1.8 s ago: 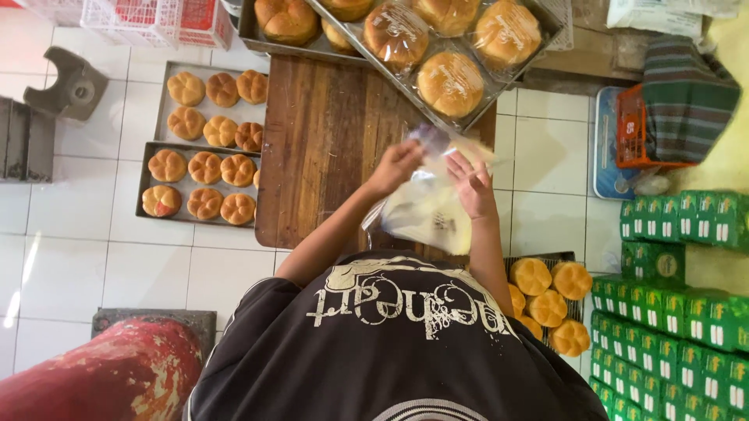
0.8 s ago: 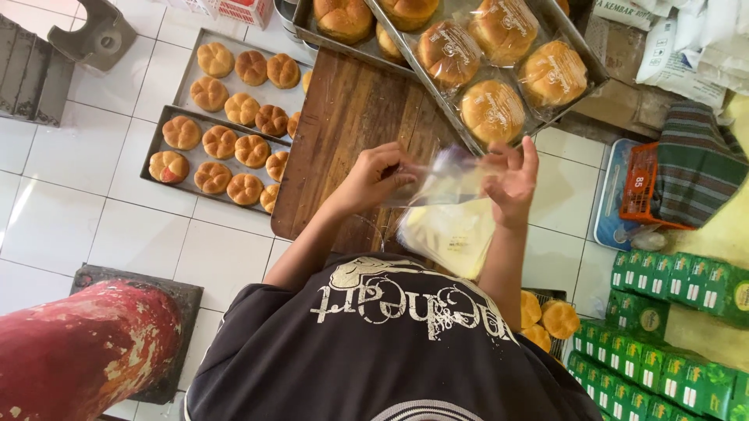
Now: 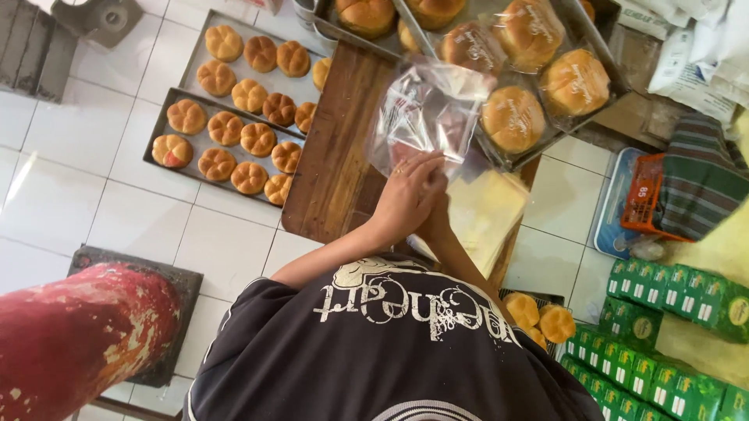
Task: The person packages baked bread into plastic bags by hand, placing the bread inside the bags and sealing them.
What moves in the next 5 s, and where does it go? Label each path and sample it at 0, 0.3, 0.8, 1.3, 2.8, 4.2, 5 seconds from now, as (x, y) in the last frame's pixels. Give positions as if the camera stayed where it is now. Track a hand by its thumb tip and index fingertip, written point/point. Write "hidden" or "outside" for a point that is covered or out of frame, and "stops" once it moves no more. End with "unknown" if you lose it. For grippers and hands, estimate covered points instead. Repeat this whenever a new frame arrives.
clear plastic bag: (427, 117) (398, 152) (362, 155) (326, 159) (357, 90) (416, 156) (405, 176)
round browned bread bun: (435, 9) (435, 9) (435, 9) (435, 9) (454, 137) (409, 161) (406, 177)
left hand: (443, 181)/(442, 158) (399, 174)/(409, 161) (333, 143)/(340, 146) (296, 179)/(316, 133) (329, 137)/(349, 80) (389, 168)/(409, 125) (366, 170)/(394, 150)
right hand: (405, 193)/(430, 175) (403, 190)/(403, 172) (366, 175)/(371, 177) (467, 6)/(466, 18) (478, 134)/(457, 128) (439, 177)/(428, 172) (446, 179)/(442, 174)

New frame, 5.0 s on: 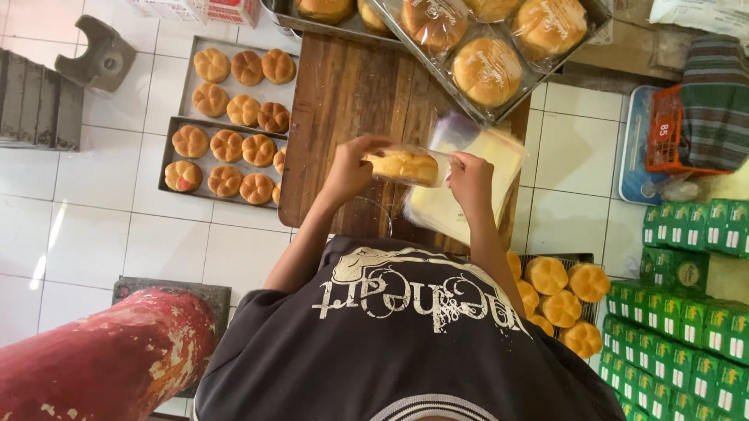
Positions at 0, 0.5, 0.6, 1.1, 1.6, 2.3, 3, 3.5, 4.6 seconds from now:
clear plastic bag: (407, 165) (414, 165) (415, 165) (437, 169) (408, 193) (426, 170) (412, 165) (401, 165) (390, 165)
round browned bread bun: (404, 166) (414, 166) (416, 166) (414, 171) (405, 201) (416, 177) (404, 175) (398, 175) (391, 177)
left hand: (367, 166)/(391, 141) (374, 161)/(370, 129) (383, 158)/(385, 139) (410, 160)/(416, 157) (416, 169)/(423, 147) (408, 162)/(410, 133) (402, 154)/(408, 135) (385, 147)/(387, 137) (360, 140)/(367, 128)
right hand: (451, 161)/(446, 157) (456, 164)/(454, 156) (456, 162)/(456, 157) (485, 142)/(496, 133) (425, 145)/(425, 136) (727, 193)/(716, 189) (451, 181)/(459, 161) (451, 164)/(444, 150) (419, 148)/(415, 133)

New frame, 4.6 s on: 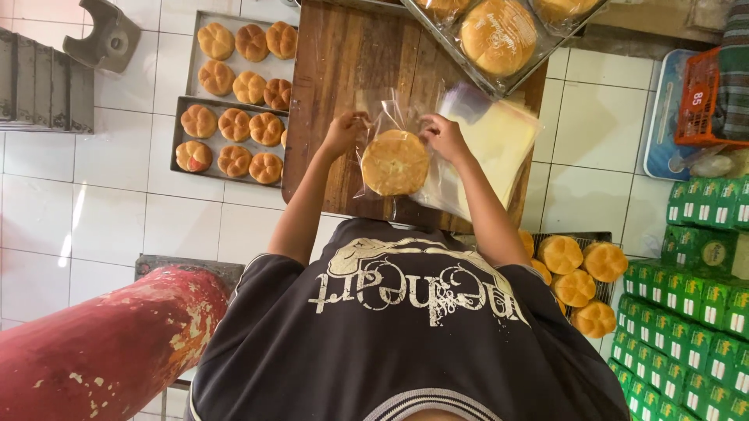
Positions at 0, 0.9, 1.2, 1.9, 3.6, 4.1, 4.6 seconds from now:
clear plastic bag: (393, 150) (392, 167) (392, 178) (420, 83) outside stops
round browned bread bun: (394, 163) (394, 169) (393, 180) (424, 87) outside stops
left hand: (361, 125)/(368, 112) (366, 144)/(369, 143) (368, 153)/(369, 147) (355, 146)/(353, 136) (433, 162)/(436, 153) (452, 166)/(453, 149) (444, 143)/(449, 140)
right hand: (423, 132)/(418, 116) (430, 162)/(428, 158) (428, 166)/(428, 161) (454, 59)/(448, 57) (531, 203)/(523, 187) (538, 193)/(537, 191) (539, 139)/(537, 141)

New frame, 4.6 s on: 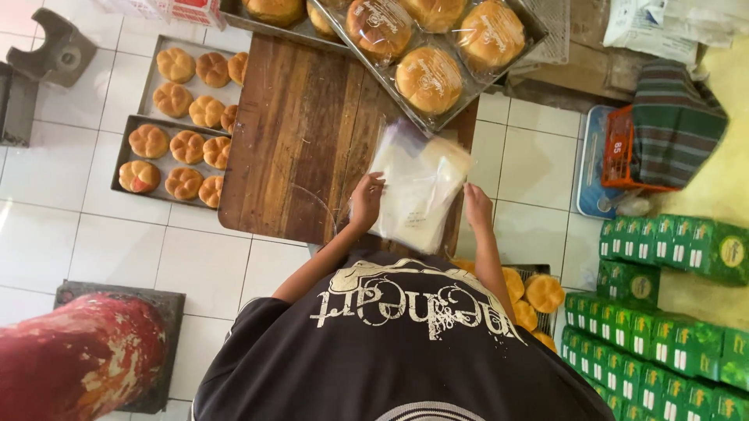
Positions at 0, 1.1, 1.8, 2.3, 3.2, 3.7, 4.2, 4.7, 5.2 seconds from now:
clear plastic bag: outside outside outside outside outside outside (338, 9) (314, 86) (315, 130)
round browned bread bun: outside outside outside outside outside outside (338, 9) (314, 86) (315, 132)
clear plastic bag: (419, 187) (403, 192) (401, 173) (372, 169) (358, 157) (352, 132) (350, 142) (361, 200) (364, 229)
metal baking tray of large buns: (410, 23) (410, 23) (410, 23) (410, 23) (425, 26) (420, 26) (409, 30) (369, 73) (368, 104)
left hand: (380, 185)/(384, 183) (382, 173)/(375, 135) (357, 193)/(372, 175) (331, 185)/(346, 153) (350, 70)/(347, 75) (354, 47)/(353, 56) (355, 72)/(349, 73) (346, 133)/(339, 127) (351, 174)/(343, 168)
right hand: (465, 184)/(465, 185) (436, 158)/(428, 168) (450, 154)/(434, 155) (409, 149)/(416, 141) (466, 135)/(444, 144) (444, 150)/(439, 148) (451, 161)/(445, 155) (467, 185)/(464, 175) (473, 212)/(469, 200)

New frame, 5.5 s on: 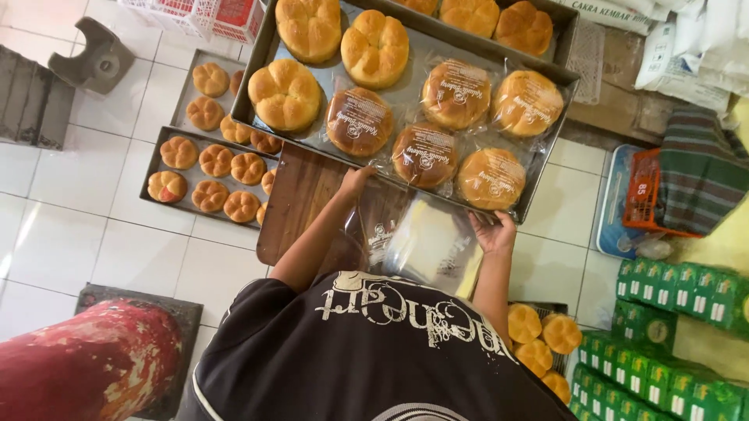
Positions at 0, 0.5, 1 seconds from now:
clear plastic bag: (379, 228) (367, 226) (373, 214)
metal baking tray of large buns: (405, 105) (414, 104) (430, 95)
left hand: (383, 170)/(374, 171) (369, 171)/(372, 177) (359, 194)/(362, 186)
right hand: (498, 210)/(491, 206) (500, 203)/(494, 209) (442, 111)/(446, 103)

